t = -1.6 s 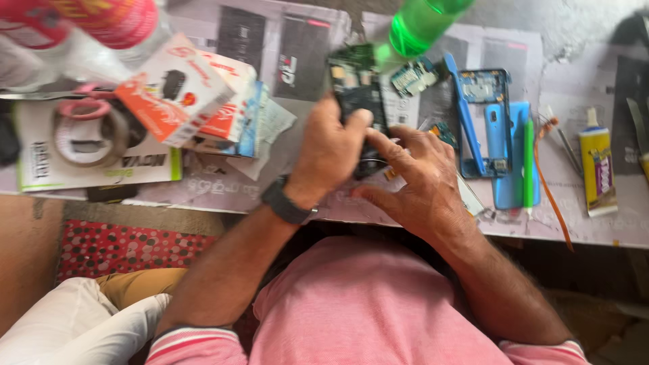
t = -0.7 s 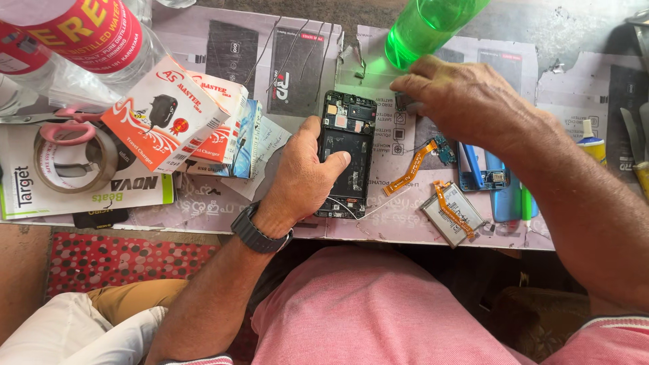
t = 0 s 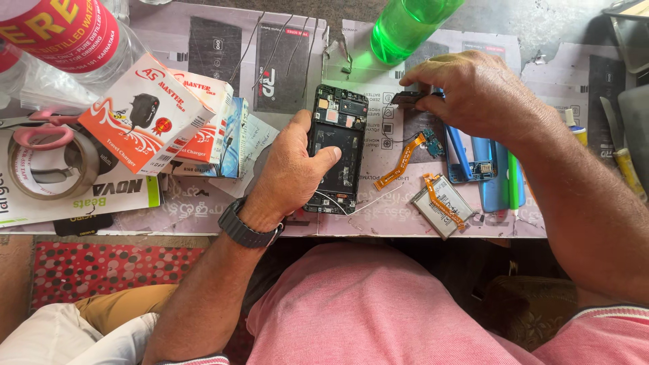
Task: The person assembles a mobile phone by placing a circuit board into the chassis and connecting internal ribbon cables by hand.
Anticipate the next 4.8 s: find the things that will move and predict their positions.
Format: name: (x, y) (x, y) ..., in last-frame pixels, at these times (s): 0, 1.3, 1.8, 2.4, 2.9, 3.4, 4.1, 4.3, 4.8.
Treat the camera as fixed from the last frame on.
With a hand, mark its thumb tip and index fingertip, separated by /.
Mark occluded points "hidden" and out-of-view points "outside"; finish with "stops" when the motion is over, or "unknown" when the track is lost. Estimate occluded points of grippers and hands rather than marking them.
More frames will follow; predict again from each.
black phone chassis: (336, 149) (356, 149) (359, 147) (359, 150) (361, 151) (360, 151) (357, 150) (358, 151) (360, 156)
blue main circuit board: (414, 99) (378, 117) (368, 105) (368, 109) (368, 110) (375, 108) (387, 127) stops
left hand: (336, 151)/(329, 132) (358, 145)/(358, 123) (357, 145)/(363, 113) (355, 146)/(367, 112) (355, 148)/(371, 109) (352, 148)/(365, 114) (347, 142)/(360, 113) (348, 144)/(361, 116) (349, 149)/(362, 122)
right hand: (419, 106)/(407, 78) (389, 128)/(376, 105) (377, 116)/(374, 91) (378, 113)/(378, 92) (374, 111)/(377, 92) (384, 109)/(382, 89) (420, 134)/(384, 113) (413, 133)/(380, 114) (398, 135)/(391, 116)

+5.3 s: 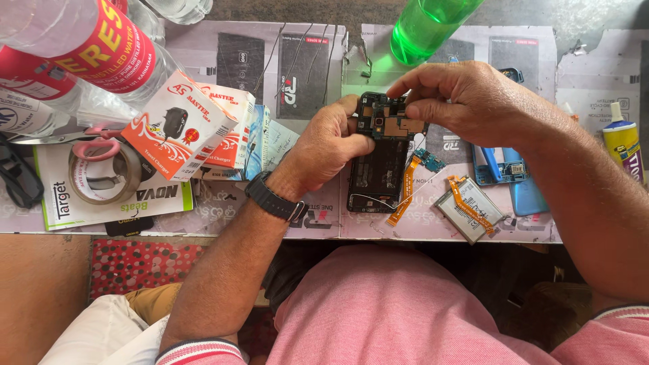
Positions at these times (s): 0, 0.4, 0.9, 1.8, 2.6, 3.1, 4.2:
blue main circuit board: (390, 120) (398, 120) (394, 117) (388, 121) (383, 114) (383, 110) (378, 107)
left hand: (371, 145)/(387, 116) (375, 135)/(385, 113) (370, 133)/(384, 108) (367, 133)/(371, 87) (367, 135)/(376, 91) (371, 121)/(375, 102) (372, 117)/(367, 112)
right hand: (408, 112)/(395, 94) (423, 110)/(403, 92) (422, 122)/(409, 95) (415, 114)/(412, 104) (408, 110)/(405, 96) (398, 111)/(403, 95) (397, 110)/(392, 97)

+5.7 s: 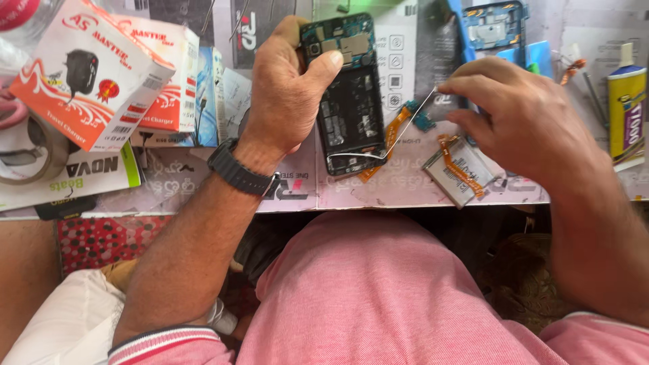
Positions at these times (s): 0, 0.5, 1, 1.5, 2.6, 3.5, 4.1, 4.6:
small charging board with orange ribbon cable: (396, 129) (396, 143) (392, 131) stops
right hand: (445, 115)/(444, 84) (418, 126)/(415, 104) (418, 109)/(415, 95) (424, 121)/(415, 112) (408, 129)/(407, 118) (396, 141)/(397, 128) (394, 137)/(400, 122) (393, 121)/(394, 110)

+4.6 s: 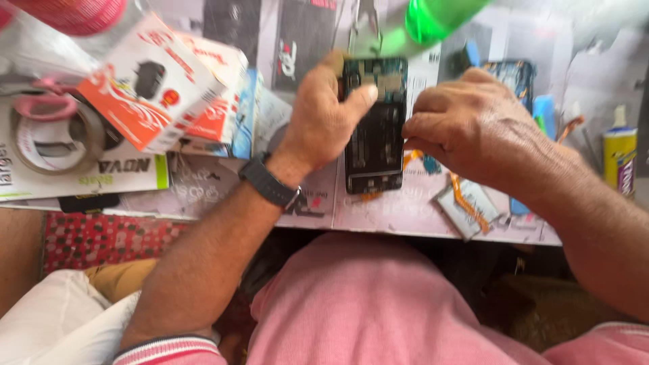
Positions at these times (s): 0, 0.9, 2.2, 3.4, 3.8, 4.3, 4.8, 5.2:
black phone chassis: (374, 125) (376, 121) (374, 121) (376, 135) (375, 144) (375, 136) (378, 127) (377, 125)
blue main circuit board: (376, 80) (375, 75) (375, 78) (383, 87) (395, 101) (386, 95) (376, 83) (371, 79)
small charging board with orange ribbon cable: (411, 158) (411, 158) (420, 165) (451, 95) (466, 90) (461, 137) (390, 152) (386, 141)
left hand: (373, 88)/(373, 69) (371, 86)/(369, 76) (372, 87)/(372, 74) (378, 94)/(381, 78) (386, 111)/(396, 89) (378, 104)/(382, 83) (365, 89)/(376, 75) (354, 79)/(367, 81)
right hand: (412, 148)/(415, 139) (427, 164)/(416, 144) (433, 158)/(424, 145) (470, 68)/(454, 64) (490, 60)/(475, 48) (501, 100)/(480, 98) (414, 163)/(411, 146) (405, 174)/(410, 159)

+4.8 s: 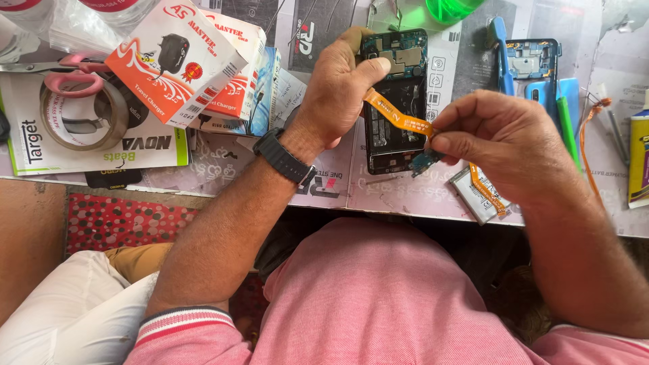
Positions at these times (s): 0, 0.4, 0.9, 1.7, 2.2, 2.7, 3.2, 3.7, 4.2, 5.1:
black phone chassis: (396, 101) (394, 100) (397, 102) (398, 99) (412, 92) (409, 77) (406, 62) (405, 65) (408, 66) (407, 77)
blue main circuit board: (394, 56) (390, 51) (395, 53) (393, 49) (411, 38) (409, 28) (413, 12) (414, 16) (418, 16) (411, 27)
small charging board with orange ribbon cable: (408, 125) (403, 115) (401, 116) (409, 109) (423, 99) (419, 86) (410, 79) (410, 81) (415, 82) (413, 88)
left hand: (383, 62)/(394, 48) (372, 52)/(385, 54) (374, 53)/(387, 60) (374, 51)/(392, 38) (389, 57)/(406, 56) (399, 83)/(417, 45) (396, 78)/(415, 35) (395, 80)/(413, 44) (397, 81)/(416, 45) (393, 88)/(405, 64)
right hand: (431, 137)/(429, 120) (422, 150)/(428, 134) (415, 148)/(430, 132) (412, 170)/(440, 142) (417, 164)/(443, 130) (560, 129)/(578, 118) (546, 153)/(547, 135) (546, 153)/(556, 136) (544, 156)/(537, 141) (539, 141)/(530, 131)

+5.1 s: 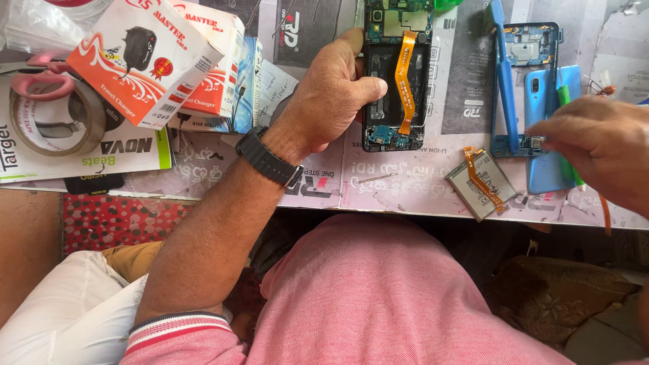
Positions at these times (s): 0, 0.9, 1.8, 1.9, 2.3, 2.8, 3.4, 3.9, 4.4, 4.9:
black phone chassis: (396, 75) (400, 85) (404, 85) (404, 84) (406, 74) (399, 74) (382, 98) (391, 104) (382, 111) (382, 107)
blue main circuit board: (400, 22) (408, 31) (408, 30) (408, 30) (408, 20) (399, 20) (388, 58) (396, 64) (390, 68) (390, 68)
small charging board with orange ribbon cable: (404, 86) (408, 90) (406, 91) (405, 90) (407, 89) (397, 87) (385, 113) (388, 118) stops
left hand: (382, 87)/(395, 61) (393, 94)/(399, 62) (390, 92)/(397, 67) (390, 89)/(390, 70) (389, 92)/(407, 48) (388, 132)/(381, 56) (372, 139)/(355, 59) (375, 145)/(353, 81) (359, 178)/(355, 137) (364, 179)/(360, 137)
right hand: (539, 138)/(529, 127) (409, 109)/(420, 77) (399, 104)/(412, 79) (412, 108)/(431, 87) (411, 164)/(453, 83) (412, 150)/(446, 73) (409, 174)/(418, 137) (410, 158)/(419, 130) (464, 116)/(473, 105) (482, 206)/(493, 179)

